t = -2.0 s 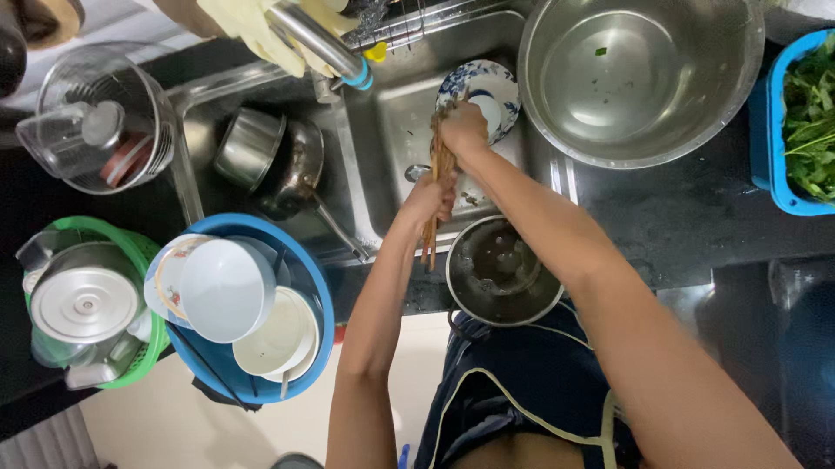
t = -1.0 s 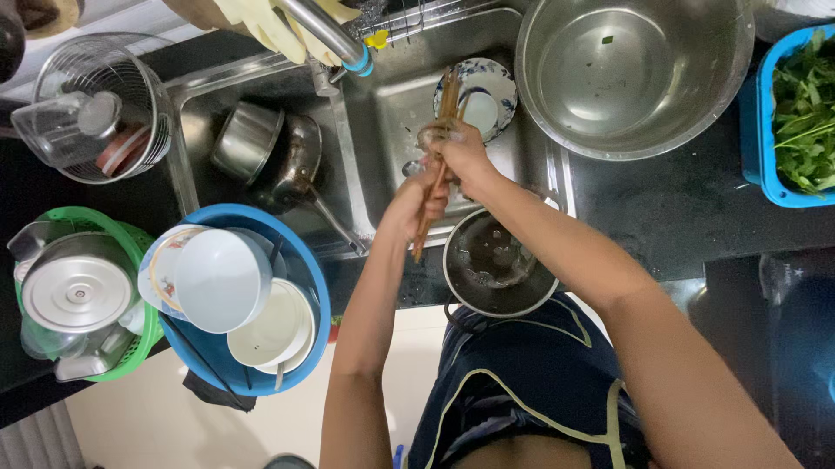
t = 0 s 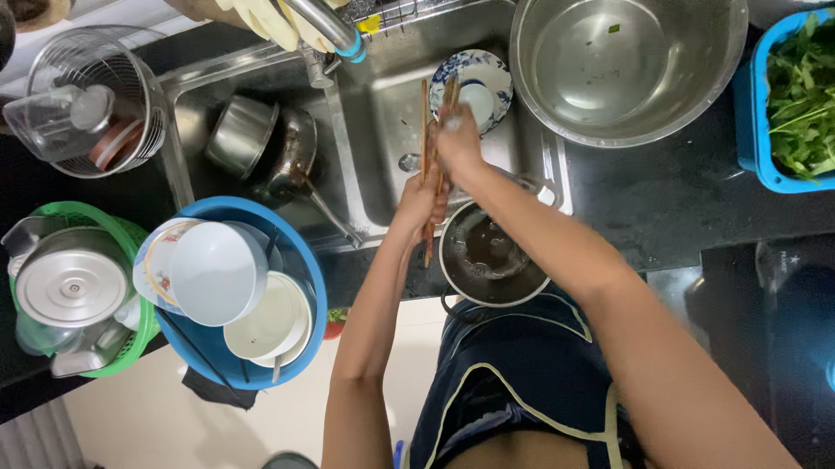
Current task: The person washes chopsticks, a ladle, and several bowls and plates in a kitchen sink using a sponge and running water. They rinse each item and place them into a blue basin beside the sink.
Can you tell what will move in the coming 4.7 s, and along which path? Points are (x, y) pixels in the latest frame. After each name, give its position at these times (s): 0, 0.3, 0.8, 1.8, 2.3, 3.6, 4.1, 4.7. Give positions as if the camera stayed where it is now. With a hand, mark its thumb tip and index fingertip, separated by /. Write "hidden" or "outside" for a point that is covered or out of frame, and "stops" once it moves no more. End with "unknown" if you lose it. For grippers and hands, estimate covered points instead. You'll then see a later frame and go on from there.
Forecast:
bundle of wooden chopsticks: (433, 169) (437, 181) (440, 176) (425, 156) (412, 182) (439, 180) (452, 104) (440, 114)
soapy mesh sponge: (450, 120) (478, 83) (463, 106) (473, 111) (481, 102) (490, 74) (464, 118) (452, 126)
left hand: (436, 164)/(444, 189) (434, 184)/(446, 207) (449, 197)/(435, 190) (429, 201)/(417, 190) (416, 181)/(429, 184) (438, 208)/(432, 218) (449, 194)/(431, 169) (398, 151)/(445, 178)
right hand: (433, 131)/(439, 110) (459, 78)/(471, 72) (440, 116)/(456, 104) (444, 114)/(447, 112) (452, 112)/(455, 93) (477, 76)/(475, 55) (432, 120)/(447, 89) (432, 141)/(436, 128)

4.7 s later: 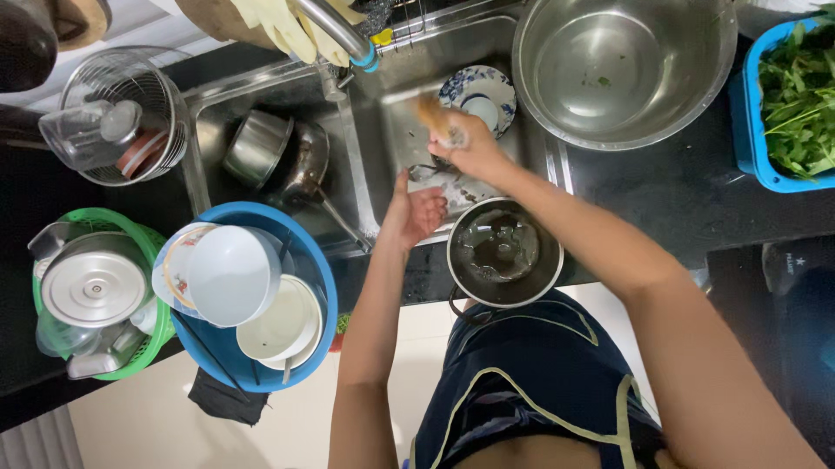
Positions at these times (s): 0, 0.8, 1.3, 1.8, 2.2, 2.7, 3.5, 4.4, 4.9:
bundle of wooden chopsticks: (440, 124) (445, 156) (443, 169) (457, 170) (441, 161) (444, 165) (437, 159) (412, 166) (413, 148)
soapy mesh sponge: (451, 134) (446, 139) (491, 91) (477, 107) (466, 133) (482, 98) (449, 135) (508, 161) (510, 188)
left hand: (401, 161)/(446, 186) (459, 180)/(454, 184) (437, 186)/(460, 200) (469, 187)/(450, 191) (447, 181)/(453, 183) (426, 177)/(454, 194) (440, 173)/(445, 180) (425, 192)/(413, 190) (436, 180)/(419, 167)
right hand: (432, 149)/(436, 137) (430, 156)/(426, 146) (475, 76)/(471, 87) (445, 117)/(451, 112) (438, 134)/(460, 131) (465, 85)/(456, 102) (433, 125)/(433, 139) (501, 177)/(502, 162) (507, 204)/(502, 188)

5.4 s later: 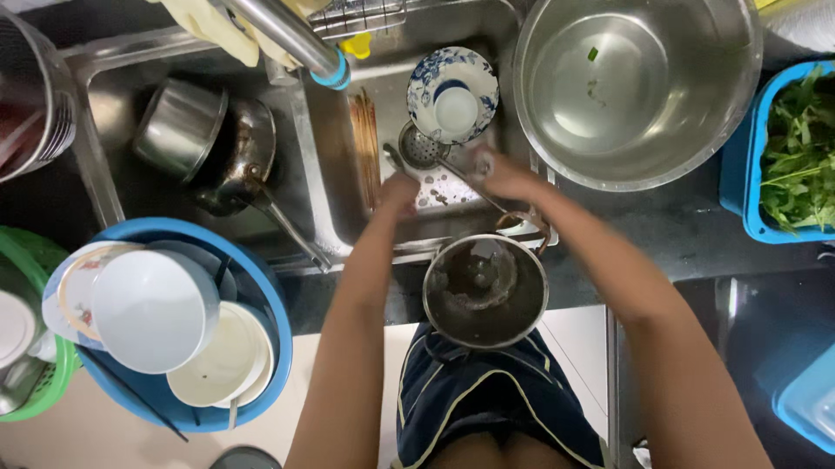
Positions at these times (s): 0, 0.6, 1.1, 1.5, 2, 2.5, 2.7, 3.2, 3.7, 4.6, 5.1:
soapy mesh sponge: (481, 162) (460, 91) (421, 110) (429, 108) (388, 150) (463, 101) (440, 128) (466, 118) (488, 143) (439, 155) (449, 138)
small metal spoon: (395, 160) (448, 214) (407, 193) (466, 172) (455, 197) (495, 194) (497, 173) (469, 139) (448, 137) (448, 137) hidden
perforated metal ladle: (446, 165) (446, 165) (446, 165) (446, 165) (446, 165) (446, 165) (446, 165) (446, 165) (446, 165) (404, 129) (411, 116)
left hand: (411, 187)/(414, 199) (435, 191)/(451, 176) (414, 166)/(420, 176) (398, 171)/(403, 175) (384, 174)/(376, 174) (406, 175)/(410, 192) (435, 178)/(434, 182) (413, 226)/(410, 217) (413, 221)/(417, 215) (416, 151)/(447, 161) (390, 169)/(415, 178)
right hand: (463, 181)/(471, 155) (434, 96)/(441, 99) (417, 94)/(410, 114) (427, 116)/(439, 97) (391, 170)/(386, 155) (439, 98)/(439, 82) (432, 113)/(418, 110) (457, 133)/(470, 116) (478, 147)/(488, 134) (430, 171)/(419, 162) (436, 133)/(429, 129)

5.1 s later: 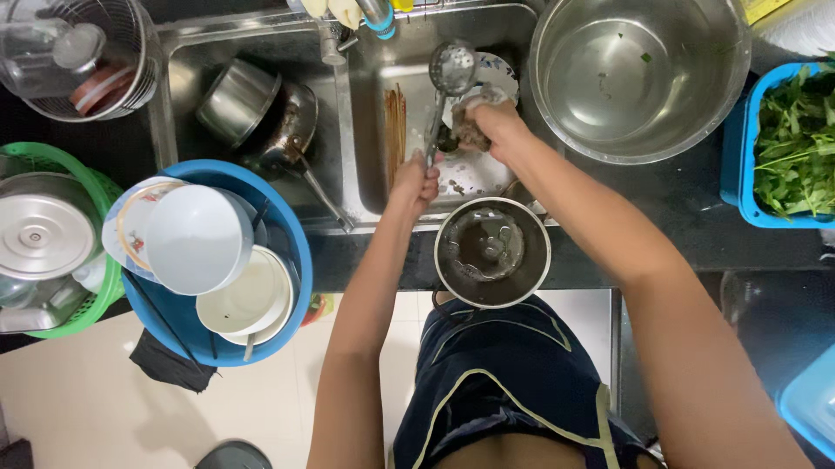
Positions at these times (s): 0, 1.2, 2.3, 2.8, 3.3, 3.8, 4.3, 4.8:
soapy mesh sponge: (472, 120) (447, 136) (464, 85) (487, 85) (463, 107) (462, 94) (482, 106) (475, 113)
perforated metal ladle: (440, 107) (430, 173) (430, 155) (439, 128) (433, 145) (454, 154) (448, 149) (462, 134)
left hand: (418, 150)/(439, 159) (402, 217)/(403, 240) (411, 221)/(416, 240) (424, 179)/(436, 212) (427, 200)/(428, 208) (431, 214)/(426, 205) (422, 215)/(422, 209) (441, 190)/(446, 199)
right hand: (462, 114)/(456, 112) (448, 157)/(433, 144) (452, 103)/(459, 73) (461, 89)/(472, 95) (442, 128)/(457, 110) (446, 102)/(452, 103) (472, 77)/(467, 89) (463, 101)/(459, 108)

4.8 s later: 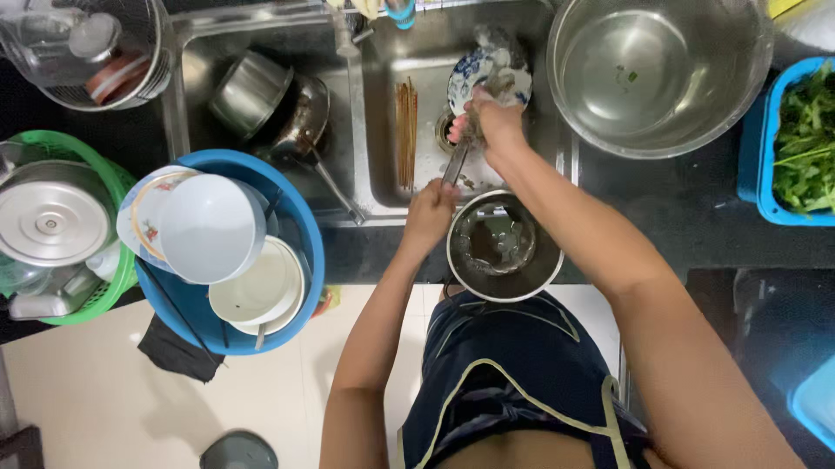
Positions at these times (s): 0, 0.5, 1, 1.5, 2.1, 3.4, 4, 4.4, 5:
soapy mesh sponge: (483, 107) (470, 144) (490, 220) (512, 227) (530, 207) (506, 170) (455, 183) (436, 163) (451, 108)
perforated metal ladle: (470, 128) (439, 99) (431, 112) (421, 112) (415, 91) stops
small two-handled steel pot: (505, 246) (505, 246) (505, 246) (507, 237) (523, 215) (607, 217) stops
large pale blue-white bowl: (210, 228) (210, 228) (210, 228) (210, 228) (210, 228) (448, 158) (467, 158) (455, 148) (459, 141)
left hand: (447, 184)/(451, 193) (433, 168)/(437, 173) (437, 154)/(425, 158) (440, 168)/(418, 153) (193, 245)/(206, 244) (421, 189)/(398, 142) (442, 143)/(430, 113) (420, 139)/(411, 123) (434, 176)/(405, 117)
right hand: (471, 95)/(467, 102) (450, 127)/(452, 131) (477, 233)/(489, 223) (512, 253)/(500, 223) (530, 244)/(516, 211) (494, 197)/(495, 171) (449, 189)/(454, 176) (434, 181)/(431, 165) (459, 122)/(457, 100)

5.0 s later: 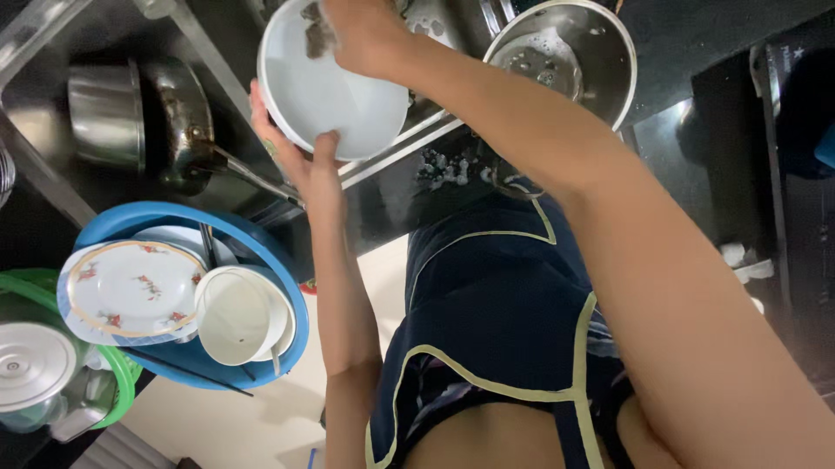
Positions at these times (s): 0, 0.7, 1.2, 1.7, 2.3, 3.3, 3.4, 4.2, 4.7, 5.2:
soapy mesh sponge: (318, 29) (356, 36) (277, 18) (348, 116) (357, 24) (392, 88) (379, 116) (533, 136) (557, 110) (539, 95)
large pale blue-white bowl: (334, 81) (313, 66) (341, 110) (292, 63) (367, 93) (344, 100) (326, 87) (361, 82) (308, 106) (308, 106)
left hand: (330, 138)/(256, 85) (330, 140)/(252, 83) (309, 145)/(277, 71) (315, 124)/(249, 108) (365, 142)/(361, 114) (343, 133)/(338, 114) (327, 112)/(335, 99) (349, 115)/(334, 101) (317, 163)/(293, 147) (236, 307)/(200, 307)
right hand: (338, 43)/(319, 14) (333, 45)/(359, 28) (300, 64)/(260, 42) (335, 103)/(342, 90) (335, 2)/(322, 10) (379, 56)/(352, 71) (368, 83)/(347, 87) (536, 98)/(515, 92) (571, 70)/(553, 60) (549, 52)/(538, 42)

